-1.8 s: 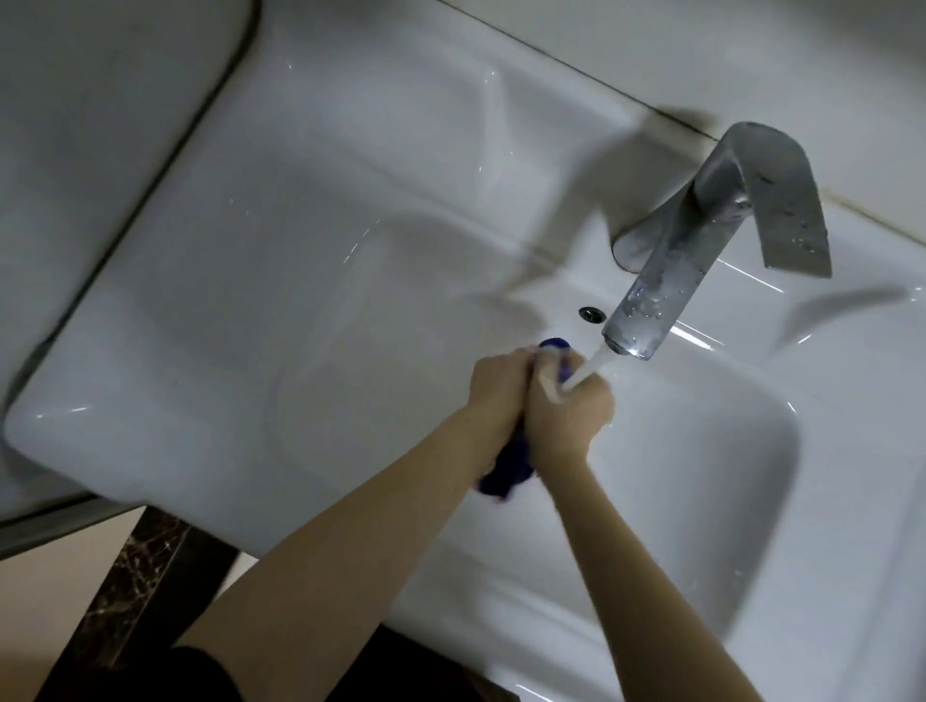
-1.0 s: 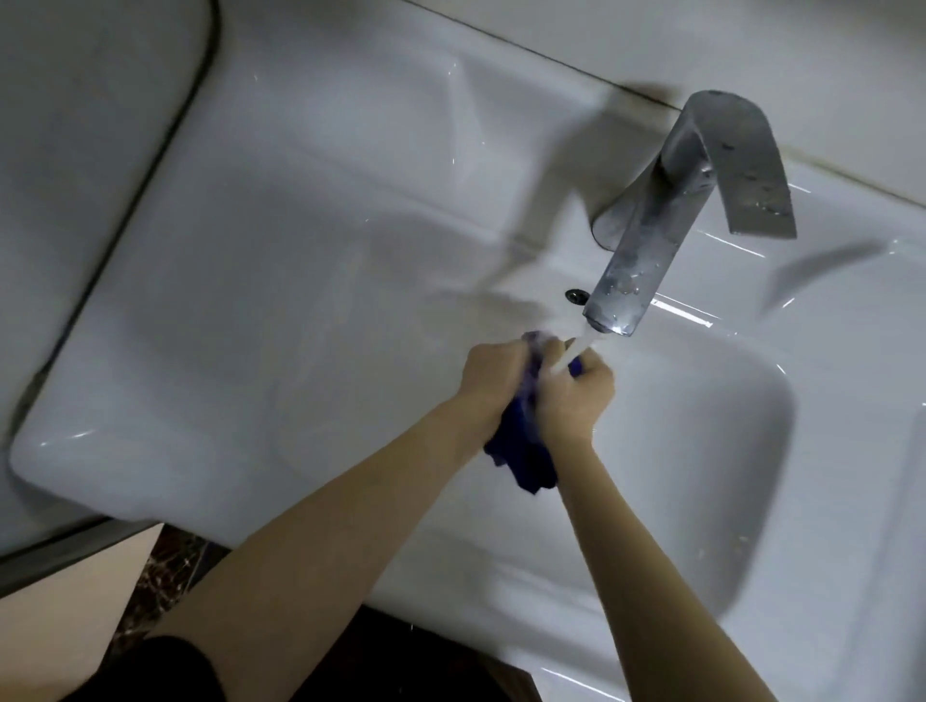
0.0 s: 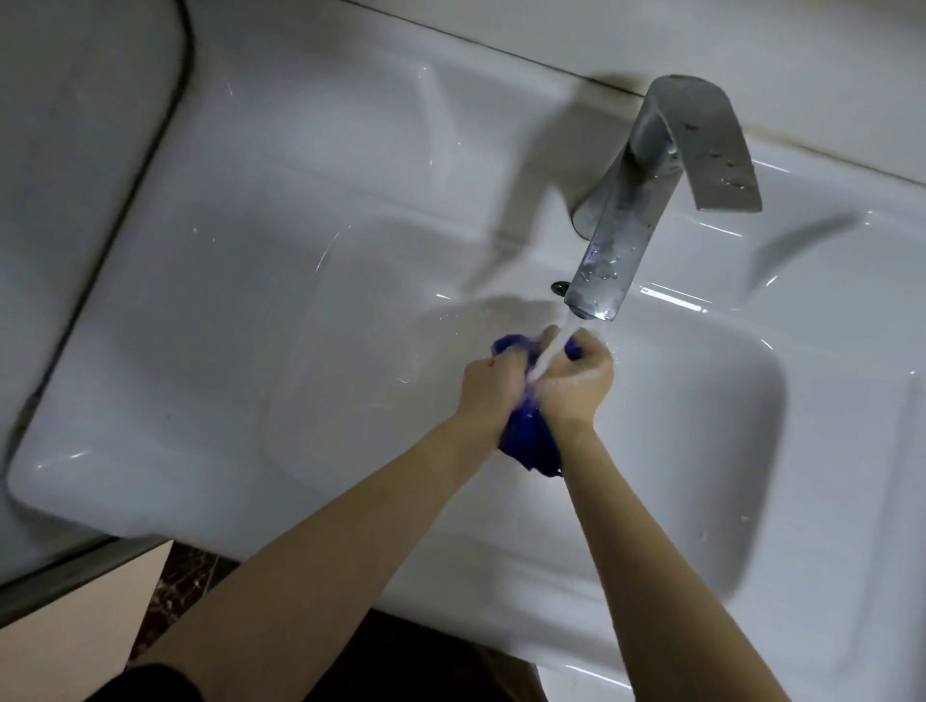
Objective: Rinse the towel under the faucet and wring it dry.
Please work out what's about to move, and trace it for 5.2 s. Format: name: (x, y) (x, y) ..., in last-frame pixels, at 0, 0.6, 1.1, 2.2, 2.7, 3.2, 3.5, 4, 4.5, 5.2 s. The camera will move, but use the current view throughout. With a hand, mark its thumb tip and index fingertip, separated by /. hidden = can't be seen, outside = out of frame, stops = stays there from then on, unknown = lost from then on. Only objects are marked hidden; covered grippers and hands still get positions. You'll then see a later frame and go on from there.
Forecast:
blue towel: (530, 417) (507, 401) (449, 413) (585, 510) (622, 573) (562, 443) (543, 425) (528, 433) (631, 464) (610, 643)
chrome faucet lever: (710, 145) (710, 145) (701, 140) (699, 170) stops
left hand: (528, 354)/(529, 374) (490, 341)/(505, 357) (427, 332)/(450, 361) (527, 436)/(556, 320) (519, 410)/(699, 380) (482, 411)/(502, 407) (500, 488)/(510, 457) (464, 449)/(473, 439) (659, 537)/(586, 359) (475, 558)/(419, 492)
right hand: (542, 346)/(548, 364) (564, 350)/(549, 385) (671, 252)/(736, 151) (546, 579)/(517, 485) (582, 688)/(474, 582) (561, 533)/(575, 483) (568, 424)/(568, 354) (545, 458)/(564, 431) (465, 637)/(629, 470) (859, 663)/(798, 616)

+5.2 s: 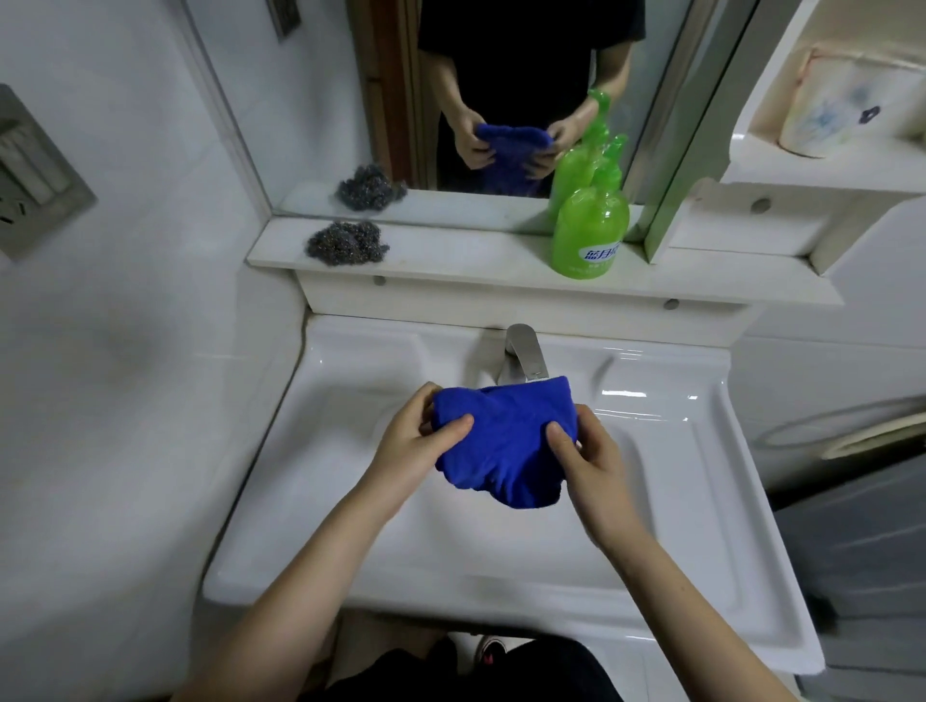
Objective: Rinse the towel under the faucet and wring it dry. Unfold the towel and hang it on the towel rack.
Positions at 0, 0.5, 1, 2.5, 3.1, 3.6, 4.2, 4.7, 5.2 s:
blue towel: (505, 439) (496, 446) (504, 460) (519, 502) (569, 554) outside outside outside outside
left hand: (471, 418)/(458, 415) (507, 471)/(491, 436) (412, 406)/(408, 414) (435, 494)/(400, 513) (441, 491)/(458, 489) outside outside outside outside
right hand: (550, 425)/(539, 423) (517, 436)/(497, 437) (601, 444)/(582, 449) (565, 441)/(573, 479) (643, 511)/(619, 549) outside outside outside outside

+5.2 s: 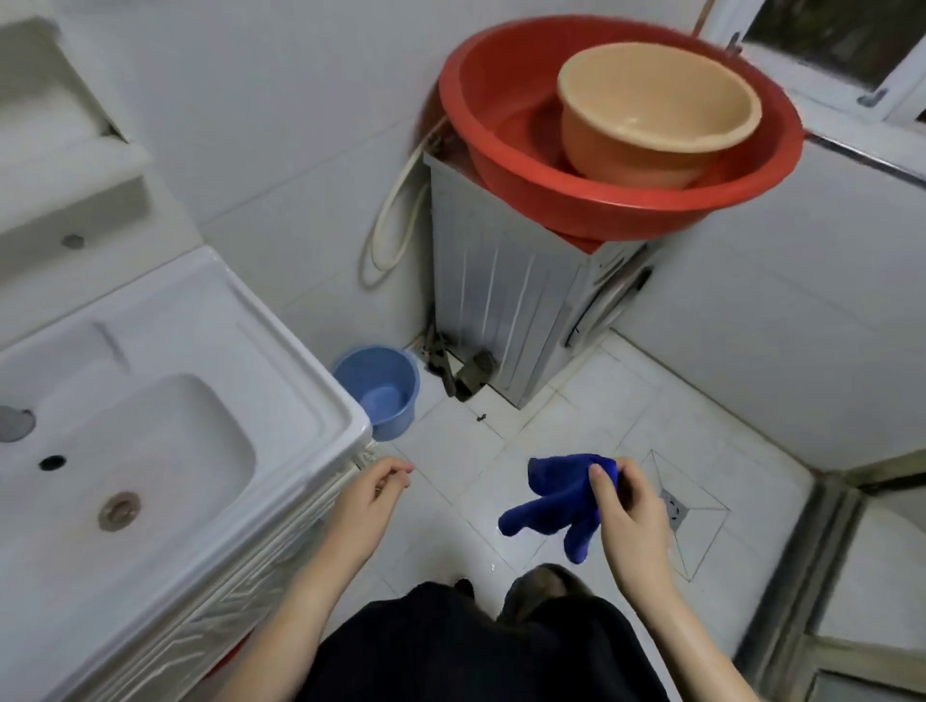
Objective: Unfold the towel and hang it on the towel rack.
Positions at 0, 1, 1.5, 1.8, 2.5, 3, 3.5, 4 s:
blue towel: (564, 499) (418, 206) (336, 41) outside outside outside outside outside
left hand: (403, 477)/(417, 474) (342, 291)/(351, 279) (341, 6)/(329, 12) outside outside outside outside outside
right hand: (600, 471)/(588, 482) (413, 184)/(413, 188) outside outside outside outside outside outside

